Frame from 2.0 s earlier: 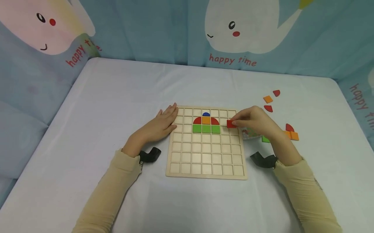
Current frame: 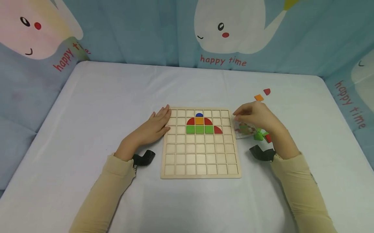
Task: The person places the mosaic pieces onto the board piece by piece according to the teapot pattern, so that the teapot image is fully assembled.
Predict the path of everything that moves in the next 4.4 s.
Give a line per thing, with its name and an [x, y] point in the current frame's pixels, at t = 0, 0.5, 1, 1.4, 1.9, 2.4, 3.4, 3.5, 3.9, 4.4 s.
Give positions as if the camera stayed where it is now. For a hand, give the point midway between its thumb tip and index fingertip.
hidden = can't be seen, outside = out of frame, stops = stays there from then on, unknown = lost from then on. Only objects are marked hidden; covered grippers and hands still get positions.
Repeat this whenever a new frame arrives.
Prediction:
right hand: [232, 117] [256, 110] [272, 115] [271, 116] [265, 114] [265, 104] [258, 96] [258, 96] [258, 97] [252, 92]

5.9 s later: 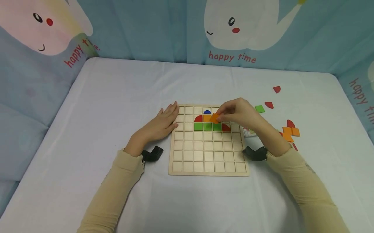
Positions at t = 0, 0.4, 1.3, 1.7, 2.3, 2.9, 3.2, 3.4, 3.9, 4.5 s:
orange square tile: [216, 118] [204, 127] [200, 136] stops
right hand: [214, 118] [203, 127] [199, 134] [198, 134] [208, 132] [242, 129] [258, 129] [264, 128] [272, 125] [266, 127]

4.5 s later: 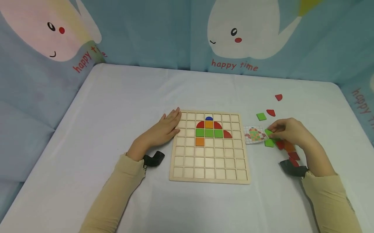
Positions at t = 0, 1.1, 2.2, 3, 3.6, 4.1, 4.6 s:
green square tile: [269, 133] [270, 133] [270, 133] [271, 131] [272, 128] [274, 125] [270, 122]
right hand: [266, 135] [268, 136] [268, 135] [270, 133] [273, 129] [273, 126] [270, 123]

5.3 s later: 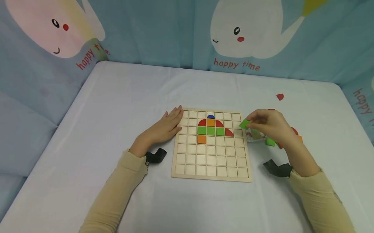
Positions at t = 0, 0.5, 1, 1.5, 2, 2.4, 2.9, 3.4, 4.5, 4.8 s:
green square tile: [245, 124] [222, 132] [214, 137] [214, 140] stops
right hand: [244, 125] [222, 130] [212, 136] [212, 137] [212, 138] [212, 137] [210, 138] [231, 133] [286, 132] [294, 131]

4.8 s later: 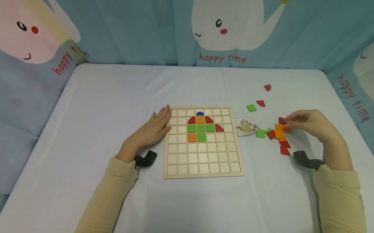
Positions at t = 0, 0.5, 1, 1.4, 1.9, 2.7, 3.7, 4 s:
orange square tile: [288, 129] [287, 128] [289, 129] [289, 123] [284, 119] [264, 122] [219, 131] [214, 134]
right hand: [282, 122] [284, 128] [285, 130] [287, 123] [284, 118] [266, 121] [216, 131] [211, 134]

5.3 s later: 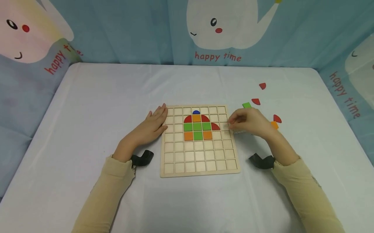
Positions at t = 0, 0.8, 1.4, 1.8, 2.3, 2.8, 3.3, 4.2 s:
right hand: [226, 126] [272, 115] [280, 116] [277, 116] [276, 118] [275, 119] [276, 120] [278, 117]

